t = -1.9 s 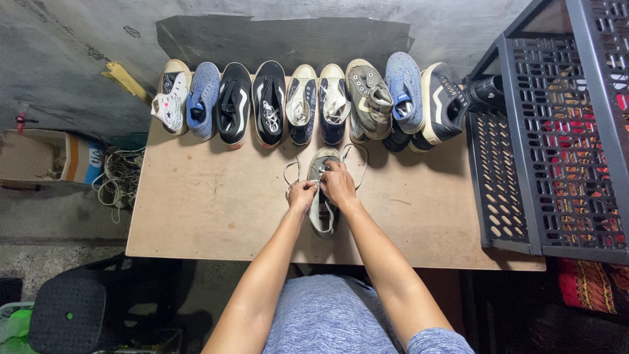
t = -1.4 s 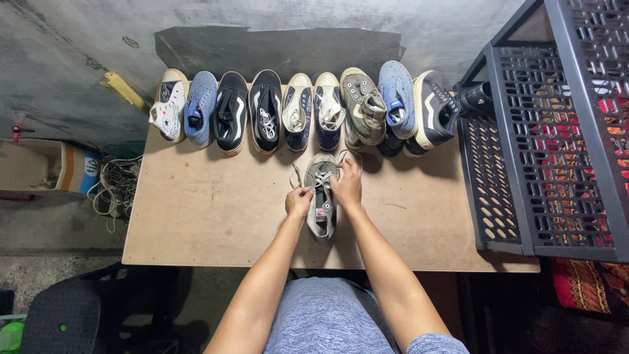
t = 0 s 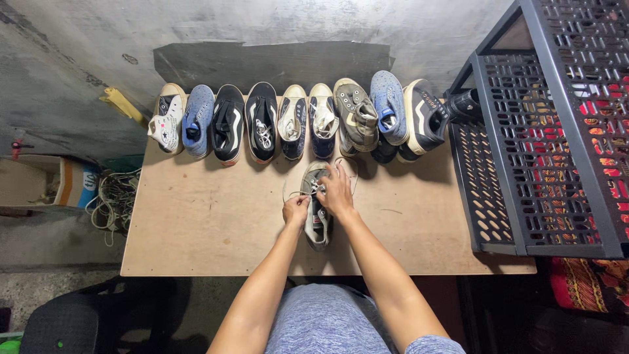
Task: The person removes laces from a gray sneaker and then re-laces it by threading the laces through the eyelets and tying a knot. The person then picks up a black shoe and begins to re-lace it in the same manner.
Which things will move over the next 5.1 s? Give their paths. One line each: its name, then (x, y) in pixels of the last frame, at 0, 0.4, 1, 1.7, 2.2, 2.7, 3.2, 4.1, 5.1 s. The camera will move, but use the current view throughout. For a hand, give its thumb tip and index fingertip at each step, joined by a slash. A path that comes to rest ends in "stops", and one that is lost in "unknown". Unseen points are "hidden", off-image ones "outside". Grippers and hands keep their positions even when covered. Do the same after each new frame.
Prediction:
off-white shoelace: (317, 185) (318, 185) (328, 186) (322, 185) (324, 184) (330, 180) (328, 184) (330, 187) (336, 179)
left hand: (309, 198)/(307, 197) (309, 199)/(307, 198) (309, 198)/(307, 197) (309, 199)/(307, 198) (308, 200)/(307, 198) (309, 200)/(307, 198) (308, 199)/(307, 198) (309, 200)/(307, 198) (319, 197)/(323, 191)
right hand: (320, 192)/(321, 183) (321, 196)/(322, 191) (343, 176)/(347, 167) (331, 182)/(334, 176) (332, 181)/(337, 166) (325, 192)/(326, 188) (337, 182)/(340, 172) (339, 176)/(344, 167) (332, 198)/(333, 192)

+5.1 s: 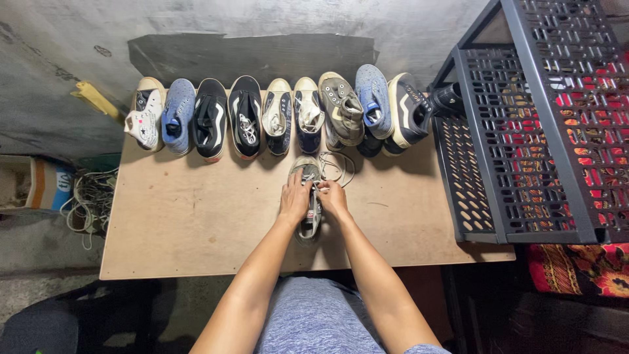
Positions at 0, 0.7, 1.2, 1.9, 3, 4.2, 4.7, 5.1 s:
off-white shoelace: (322, 173) (314, 177) (317, 175) (318, 178) (313, 178) (313, 178) (300, 178) (304, 178)
left hand: (306, 192)/(309, 186) (294, 183)/(288, 175) (303, 186)/(301, 185) (313, 190)/(311, 184) (312, 193)/(310, 188) (313, 192)/(311, 186) (277, 175)/(274, 175) (293, 178)/(284, 174)

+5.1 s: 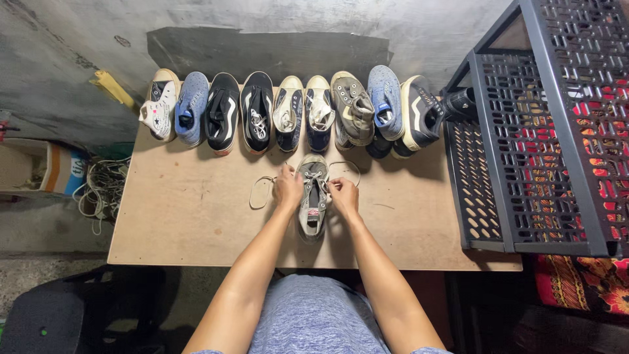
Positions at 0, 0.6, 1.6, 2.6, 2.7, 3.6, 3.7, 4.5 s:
left hand: (300, 176)/(292, 172) (307, 189)/(300, 182) (302, 189)/(299, 189) stops
right hand: (330, 183)/(331, 183) (321, 174)/(322, 169) (323, 172)/(326, 172) (315, 179)/(318, 178) (326, 173)/(330, 173) (311, 185)/(311, 181) (317, 177)/(319, 176) (311, 186)/(313, 180)

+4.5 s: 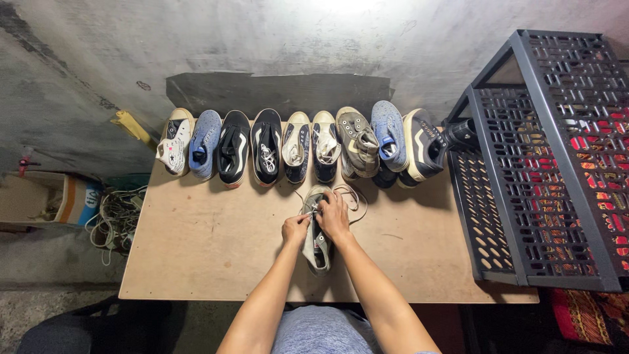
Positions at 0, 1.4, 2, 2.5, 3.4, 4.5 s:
off-white shoelace: (322, 204) (330, 202) (331, 203) (329, 204) (332, 203) (343, 200)
left hand: (309, 219)/(307, 216) (308, 218)/(307, 216) (309, 217)/(307, 215) (309, 218)/(307, 217) (309, 217)/(307, 215) (326, 212)/(324, 207)
right hand: (318, 215)/(320, 208) (319, 212)/(321, 209) (320, 216)/(323, 208) (322, 212)/(323, 209) (326, 207)/(332, 198) (334, 215)/(334, 208)

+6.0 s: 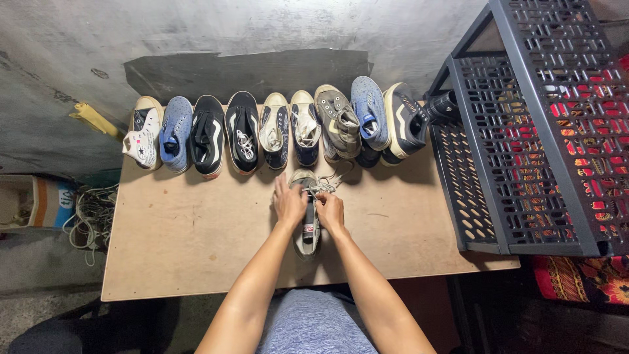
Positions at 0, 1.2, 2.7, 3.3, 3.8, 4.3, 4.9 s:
off-white shoelace: (318, 184) (313, 188) (317, 186) (310, 190) (304, 189) (314, 188) (302, 186)
left hand: (305, 194)/(299, 187) (309, 199)/(307, 195) (306, 201)/(304, 195) (296, 190)/(294, 190) (272, 184)/(266, 179) (310, 198)/(308, 193) (273, 186)/(272, 185)
right hand: (318, 200)/(317, 195) (321, 200)/(318, 194) (349, 171)/(348, 169) (315, 206)/(317, 199) stops

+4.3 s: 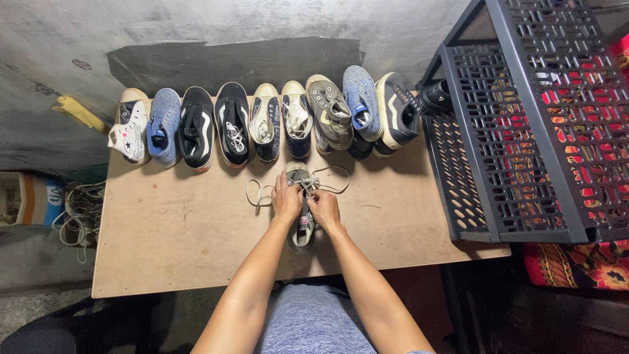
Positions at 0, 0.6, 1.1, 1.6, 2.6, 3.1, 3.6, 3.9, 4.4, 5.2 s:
off-white shoelace: (306, 183) (293, 181) (291, 182) (290, 182) (285, 181) (283, 181) (259, 177) (249, 185) (245, 188) (243, 189)
left hand: (301, 194)/(300, 188) (264, 181)/(262, 180) (275, 181)/(269, 174) (285, 187)/(282, 181) (279, 180)/(272, 171) (275, 178)/(273, 177) (249, 166)/(237, 160) (287, 184)/(280, 171) (276, 175)/(275, 175) (282, 185)/(277, 176)
right hand: (309, 198)/(310, 193) (307, 198)/(309, 194) (302, 193)/(307, 187) (304, 186)/(305, 182) stops

